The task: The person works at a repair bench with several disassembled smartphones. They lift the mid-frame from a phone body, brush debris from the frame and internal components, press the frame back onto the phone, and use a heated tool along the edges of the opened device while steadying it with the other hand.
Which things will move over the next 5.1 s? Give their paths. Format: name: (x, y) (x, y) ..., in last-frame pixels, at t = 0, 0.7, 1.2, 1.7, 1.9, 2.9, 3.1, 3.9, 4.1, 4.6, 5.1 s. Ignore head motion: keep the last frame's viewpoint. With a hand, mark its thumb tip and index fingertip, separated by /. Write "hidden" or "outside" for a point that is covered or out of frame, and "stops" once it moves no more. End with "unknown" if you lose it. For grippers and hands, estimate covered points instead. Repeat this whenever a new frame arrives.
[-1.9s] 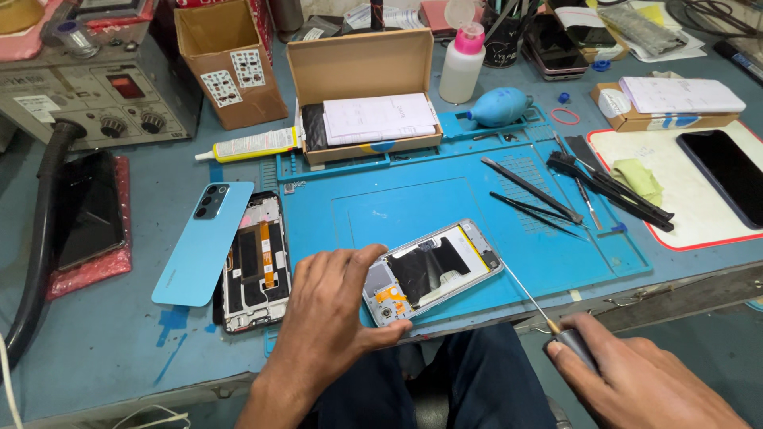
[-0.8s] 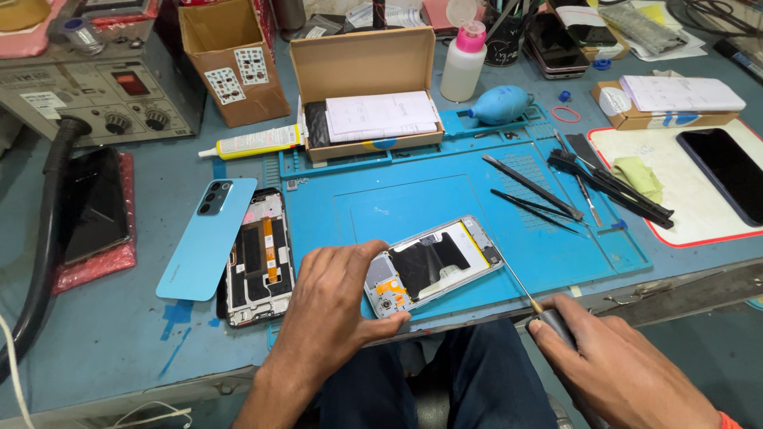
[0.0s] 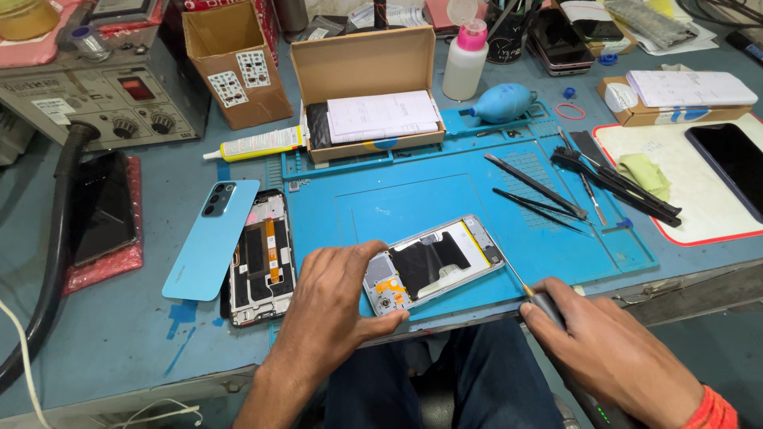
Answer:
dark grey electric tool with long thin metal tip: (550, 312) (545, 297) (539, 288) (564, 338) (558, 370) (556, 388) (553, 391) (561, 313) (554, 307) (554, 299) (546, 303)
left hand: (402, 321)/(380, 248) (403, 320)/(380, 248) (401, 321)/(381, 250) (402, 315)/(385, 245) (449, 358)/(452, 308) (396, 333)/(394, 330) (361, 290)/(360, 295) (355, 294)/(347, 264) (402, 331)/(383, 245) (399, 320)/(380, 242) (399, 320)/(381, 244)
right hand: (538, 332)/(536, 304) (548, 320)/(530, 293) (542, 309)/(518, 282) (538, 354)/(558, 340) (533, 398)/(534, 349) (545, 412)/(530, 364) (543, 410)/(523, 368) (537, 311)/(561, 321) (535, 310)/(554, 308) (539, 310)/(554, 302) (533, 317)/(541, 304)

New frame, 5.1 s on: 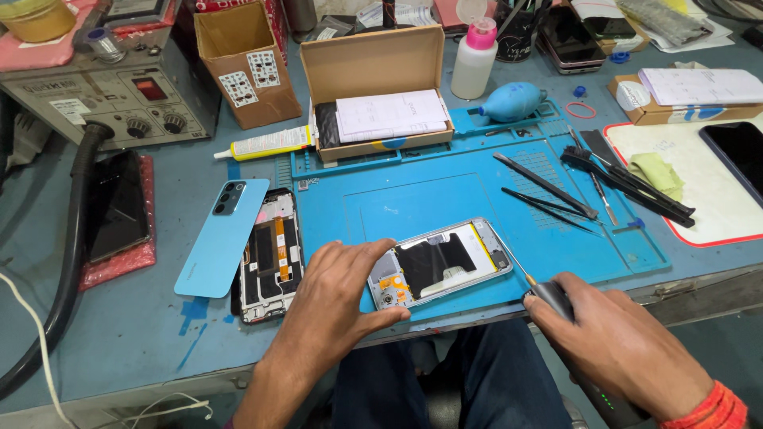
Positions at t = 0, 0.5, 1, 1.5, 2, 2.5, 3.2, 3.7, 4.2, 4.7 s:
dark grey electric tool with long thin metal tip: (556, 304) (552, 293) (545, 287) (556, 292) (553, 289) (552, 289) (582, 302) (584, 302) (593, 302) (575, 317)
left hand: (406, 320)/(389, 243) (406, 320)/(390, 245) (404, 318)/(390, 243) (404, 317)/(387, 244) (405, 318)/(388, 244) (404, 317)/(388, 244) (477, 234)/(470, 215) (480, 213)/(471, 210) (489, 215)/(484, 212) (491, 214)/(485, 205)
right hand: (542, 318)/(550, 305) (554, 320)/(531, 291) (555, 315)/(517, 283) (565, 319)/(528, 286) (564, 316)/(526, 286) (568, 316)/(527, 286) (558, 302)/(569, 308) (566, 299)/(576, 306) (577, 298)/(579, 297) (555, 325)/(557, 313)

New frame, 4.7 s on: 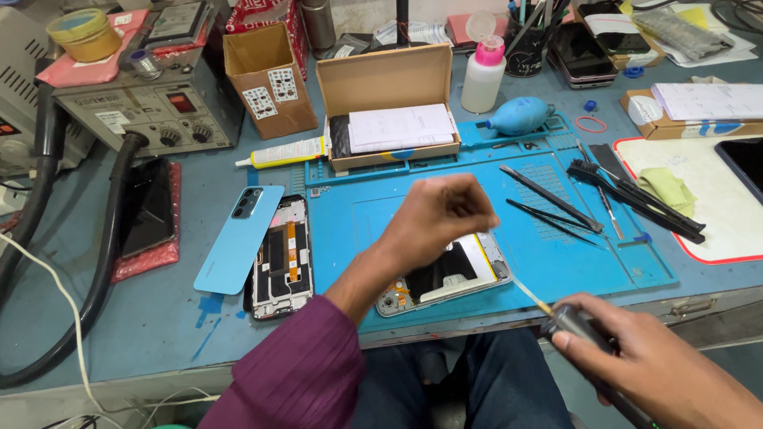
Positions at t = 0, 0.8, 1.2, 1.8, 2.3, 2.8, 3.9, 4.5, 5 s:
dark grey electric tool with long thin metal tip: (579, 330) (580, 386) (631, 354) (675, 333) (682, 329) (659, 318) (651, 317) stops
left hand: (493, 224)/(488, 216) (439, 322)/(474, 305) (440, 233)/(464, 204) (501, 219)/(511, 189) (496, 216)/(517, 190) (362, 260)/(366, 234) (344, 279)/(344, 269) (329, 275)/(339, 262) (336, 274)/(342, 262)
right hand: (558, 338)/(562, 326) (565, 406)/(538, 356) (616, 373)/(601, 325) (666, 348)/(662, 316) (676, 342)/(669, 310) (645, 325)/(641, 295) (635, 320)/(634, 290) (636, 322)/(634, 292) (638, 325)/(635, 297)

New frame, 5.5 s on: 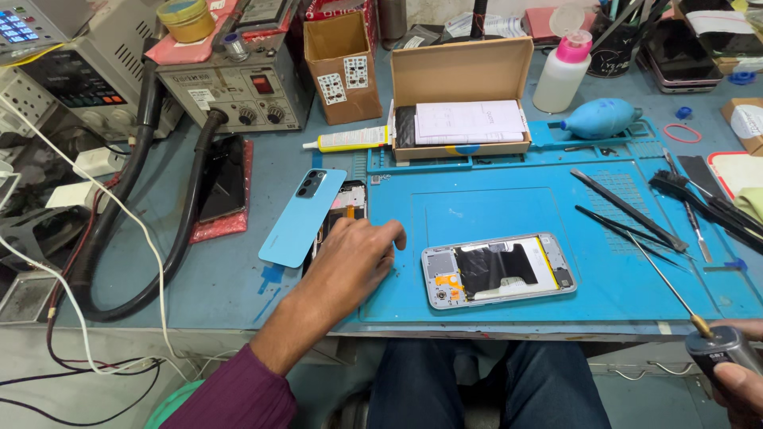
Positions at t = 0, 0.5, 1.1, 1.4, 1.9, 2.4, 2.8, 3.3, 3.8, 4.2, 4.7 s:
dark grey electric tool with long thin metal tip: (725, 355) (727, 358) (711, 296) (685, 263) (689, 260) (683, 258) (683, 261) (632, 255) (602, 259) (589, 252) (586, 254)
left hand: (389, 260)/(398, 247) (398, 259)/(406, 250) (399, 282)/(399, 261) (394, 267)/(398, 265) (404, 261)/(407, 258) (410, 261)/(410, 257) (328, 263)/(330, 255) (354, 309)/(356, 301) (398, 283)/(417, 282) (410, 260)/(412, 246) (413, 275)/(409, 261)
right hand: (710, 363)/(708, 332) (711, 363)/(709, 328) (681, 309)/(702, 281) (651, 274)/(675, 252) (654, 269)/(676, 255) (650, 270)/(672, 250) (652, 276)/(671, 253) (619, 278)/(621, 245) (590, 281)/(589, 242) (580, 276)/(576, 233) (576, 278)/(574, 236)

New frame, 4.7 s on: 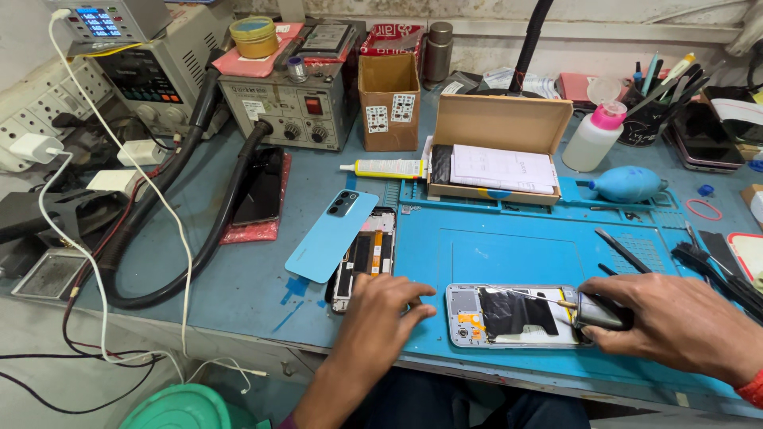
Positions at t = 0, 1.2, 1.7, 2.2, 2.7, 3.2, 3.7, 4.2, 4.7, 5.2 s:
silver phone mid-frame with black film: (520, 316) (529, 320) (535, 321) stops
dark grey electric tool with long thin metal tip: (603, 313) (615, 308) (622, 319) (613, 316) (620, 318) (642, 315) (641, 353) outside outside outside
left hand: (433, 310)/(431, 295) (456, 309)/(455, 296) (459, 311)/(460, 296) (458, 316)/(461, 297) (462, 316)/(464, 298) (490, 288)/(487, 279) (487, 272)/(483, 269) (457, 412)/(452, 402) (401, 386)/(397, 377) (440, 342)/(435, 331)
right hand: (593, 336)/(592, 294) (603, 334)/(598, 293) (609, 342)/(609, 299) (600, 340)/(597, 297) (605, 341)/(604, 300) (616, 335)/(623, 295) (619, 377)/(614, 330) outside/(549, 396) outside/(593, 393) outside/(623, 390)

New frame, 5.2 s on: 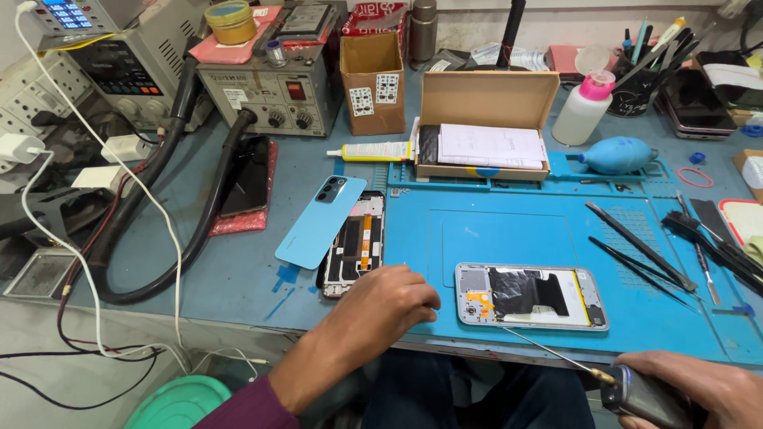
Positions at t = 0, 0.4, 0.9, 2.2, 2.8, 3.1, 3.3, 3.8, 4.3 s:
dark grey electric tool with long thin metal tip: (649, 398) (671, 382) (714, 317) (717, 320) stops
left hand: (434, 321)/(428, 311) (428, 311)/(432, 305) (389, 320)/(391, 314) (430, 319)/(426, 312) (434, 315)/(427, 306) (440, 316)/(433, 307) (445, 315)/(440, 303) (443, 319)/(438, 306) (442, 314)/(433, 308)
right hand: (623, 415)/(618, 360) (648, 400)/(646, 352) (688, 309)/(689, 295) (692, 306)/(682, 313) (693, 305)/(684, 308) (699, 307)/(688, 304) (701, 308)/(690, 304) (709, 312)/(695, 303) (718, 317)/(700, 302)

